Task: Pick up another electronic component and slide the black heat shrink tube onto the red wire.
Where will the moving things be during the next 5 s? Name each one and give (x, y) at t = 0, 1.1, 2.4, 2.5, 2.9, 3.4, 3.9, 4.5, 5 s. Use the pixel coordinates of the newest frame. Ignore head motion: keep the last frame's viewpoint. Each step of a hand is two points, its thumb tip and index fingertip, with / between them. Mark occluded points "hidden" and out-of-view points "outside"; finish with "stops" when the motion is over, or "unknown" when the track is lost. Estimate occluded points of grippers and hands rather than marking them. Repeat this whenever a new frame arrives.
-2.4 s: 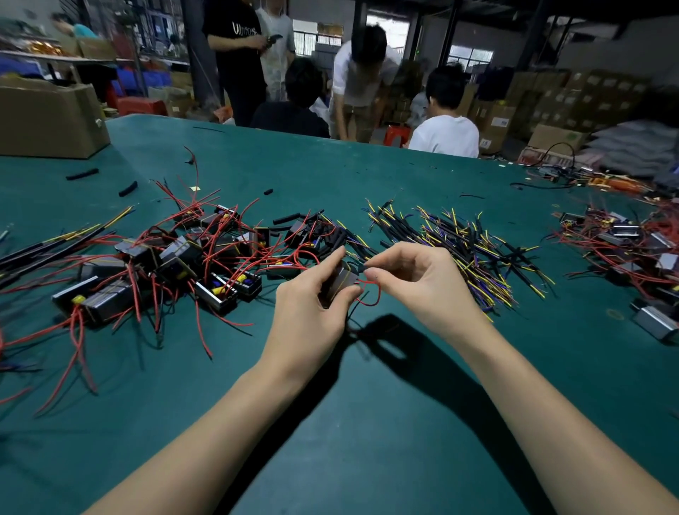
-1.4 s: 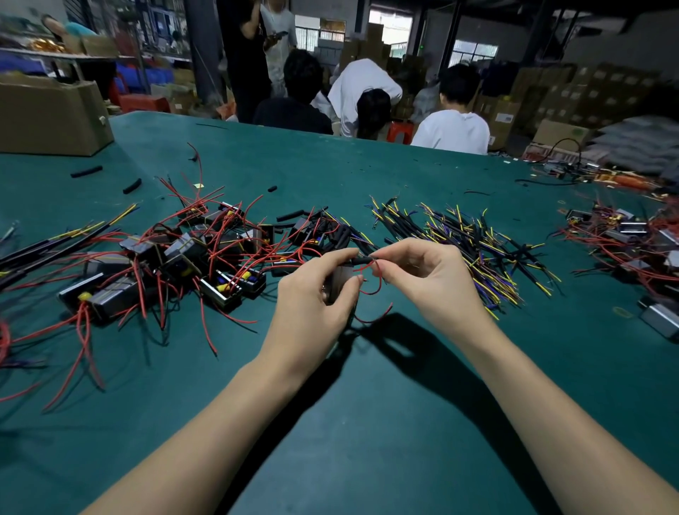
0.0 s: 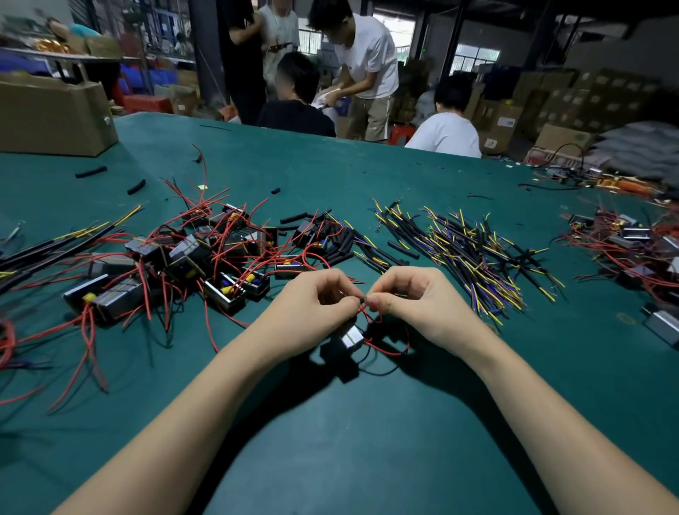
black electronic component with red wires: (348, 340) (345, 344) (349, 312) (349, 308) (361, 322) (367, 316) (364, 326) (370, 336) (365, 331)
black heat shrink tube: hidden (393, 244) (378, 269) (382, 275) (362, 279) (380, 275) (400, 271) (399, 276) (394, 277)
left hand: (357, 299)/(361, 305) (356, 294)/(351, 306) (349, 265)/(346, 277) (346, 261)/(344, 271) (351, 265)/(351, 274) (366, 268)/(362, 281) (359, 268)/(354, 279) (372, 276)/(367, 282) (365, 270)/(360, 278)
right hand: (364, 300)/(369, 301) (389, 233)/(382, 238) (381, 265)/(384, 256) (388, 267)/(394, 261) (359, 290)/(344, 273) (379, 282)/(380, 279) (410, 258)/(404, 256) (400, 263)/(396, 259) (394, 268)/(392, 259)

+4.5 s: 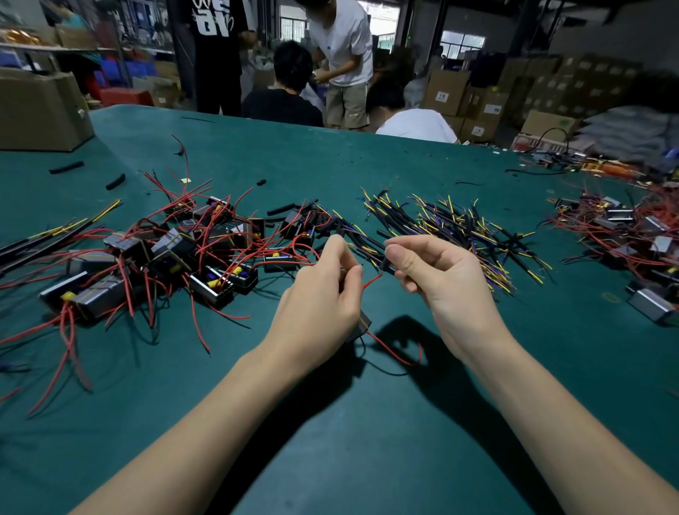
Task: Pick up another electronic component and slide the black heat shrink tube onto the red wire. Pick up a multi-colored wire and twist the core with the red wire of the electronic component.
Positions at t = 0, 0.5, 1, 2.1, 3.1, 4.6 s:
black electronic component with red wires: (361, 324) (355, 320) (354, 319) (353, 317) (345, 306) (340, 299)
black heat shrink tube: (387, 262) (383, 264) (389, 258) (352, 283) hidden hidden
black-sleeved yellow and purple wire: hidden hidden hidden hidden (445, 256) (416, 308)
left hand: (361, 264)/(355, 270) (353, 258)/(349, 266) (351, 259)/(346, 266) (344, 253)/(341, 265) (340, 258)/(341, 271) (337, 251)/(342, 258)
right hand: (389, 249)/(384, 246) (382, 254)/(380, 246) (389, 250)/(396, 245) (354, 286)/(355, 283) (433, 244)/(444, 247) (402, 307)/(391, 304)

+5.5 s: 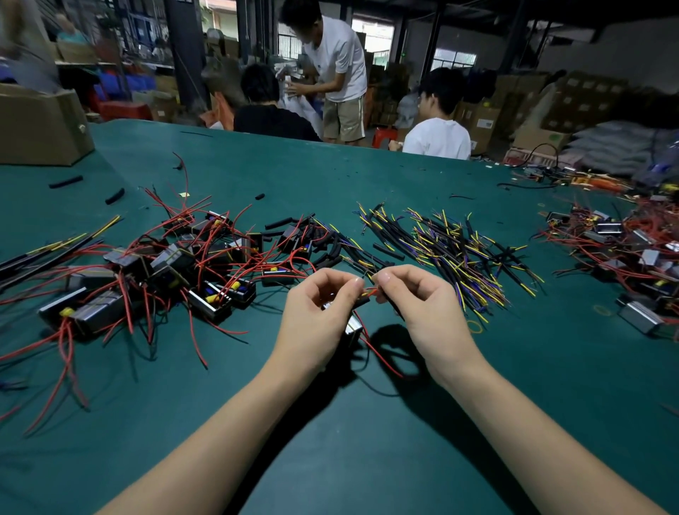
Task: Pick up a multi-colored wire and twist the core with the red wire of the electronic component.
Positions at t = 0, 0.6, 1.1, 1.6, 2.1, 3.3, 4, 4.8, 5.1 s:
black electronic component with red wires: (351, 329) (346, 337) (331, 334) (337, 347) (330, 347) (341, 332) (341, 347) (335, 346) (334, 342)
black-sleeved yellow and purple wire: (397, 308) (419, 297) (409, 309) (415, 312) (408, 311) (417, 332) (414, 326) (407, 320) (406, 320)
left hand: (359, 281)/(361, 286) (366, 285)/(368, 293) (358, 287)/(361, 300) (366, 303)/(369, 304) (365, 309)/(367, 319) (371, 328)/(371, 324) (370, 310)/(362, 322) (367, 311)/(367, 321) (366, 304)/(364, 315)
right hand: (377, 275)/(373, 281) (375, 282)/(371, 286) (371, 288)/(368, 295) (377, 302)/(376, 307) (377, 301)/(377, 309) (379, 322)/(380, 331) (376, 315)/(379, 323) (371, 314)/(372, 322) (370, 311)/(370, 315)

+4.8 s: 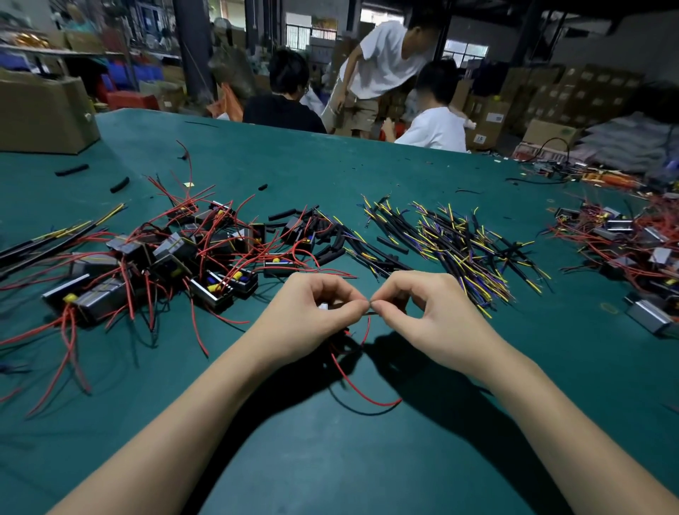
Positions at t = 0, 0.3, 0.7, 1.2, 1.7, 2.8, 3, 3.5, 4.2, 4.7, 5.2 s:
left hand: (369, 302)/(368, 312) (368, 295)/(366, 306) (365, 290)/(355, 307) (359, 296)/(351, 311) (365, 293)/(365, 298) (366, 305)/(363, 309) (366, 302)/(362, 311) (366, 296)/(364, 305) (357, 285)/(365, 280) (363, 284)/(358, 270) (364, 284)/(349, 276)
right hand: (373, 305)/(373, 312) (372, 302)/(371, 306) (369, 302)/(368, 307) (368, 306)/(374, 309) (372, 305)/(373, 307) (377, 304)/(379, 306) (375, 306)/(379, 308) (374, 295)/(372, 295) (365, 296)/(359, 285) (371, 287)/(363, 304) (373, 294)/(367, 297)

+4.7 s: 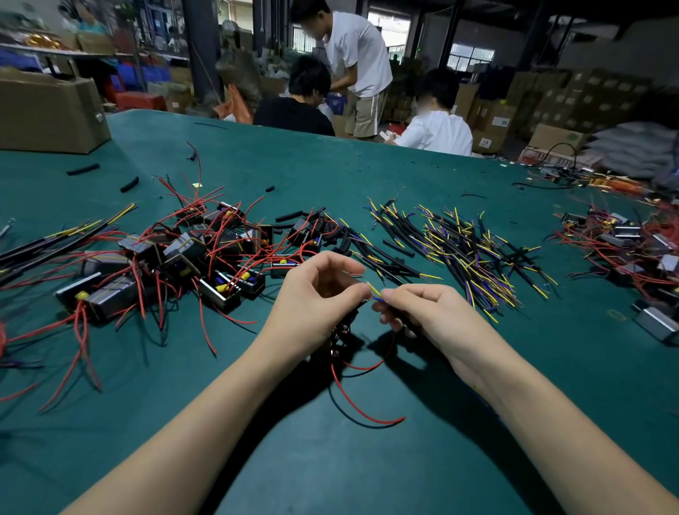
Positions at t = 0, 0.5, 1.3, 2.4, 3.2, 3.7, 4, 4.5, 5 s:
black electronic component with red wires: (339, 340) (339, 343) (326, 365) (322, 346) (318, 341) (315, 344) stops
black-sleeved yellow and purple wire: (414, 327) (417, 327) (413, 314) (414, 311) (411, 312) (408, 317) stops
left hand: (370, 287)/(366, 273) (371, 288)/(357, 279) (354, 357)/(357, 345) (367, 306)/(376, 305) (360, 302)/(367, 305) (363, 307)/(364, 313) (364, 307)/(364, 316) (360, 309)/(351, 329) (363, 305)/(359, 321)
right hand: (378, 291)/(370, 308) (380, 297)/(374, 301) (380, 300)/(382, 312) (372, 302)/(369, 311) (367, 305)/(366, 308) (367, 313)/(367, 314) stops

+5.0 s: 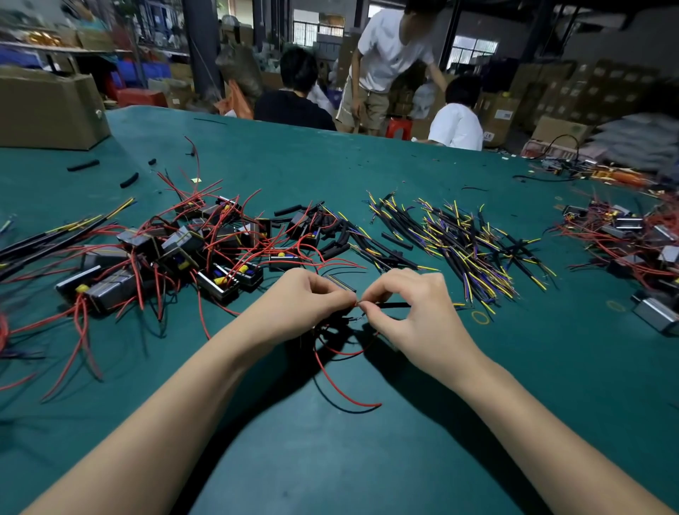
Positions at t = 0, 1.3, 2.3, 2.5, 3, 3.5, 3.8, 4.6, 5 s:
black electronic component with red wires: (314, 338) (345, 341) (346, 338) (341, 341) (340, 344) (340, 347) (336, 347) stops
black-sleeved yellow and purple wire: (401, 305) (400, 302) (408, 316) (409, 314) (408, 314) (408, 318) stops
left hand: (359, 295)/(355, 312) (366, 297)/(366, 300) (376, 312)/(360, 319) (369, 301)/(365, 311) (365, 305)/(365, 307) (359, 311)/(356, 308) (356, 309)/(360, 309) (360, 310)/(361, 308) (360, 310)/(356, 311)
right hand: (360, 304)/(360, 308) (379, 294)/(378, 304) (376, 313)/(375, 320) (376, 309)/(377, 316) (369, 304)/(370, 308) (369, 305)/(368, 312) (369, 312)/(370, 319) stops

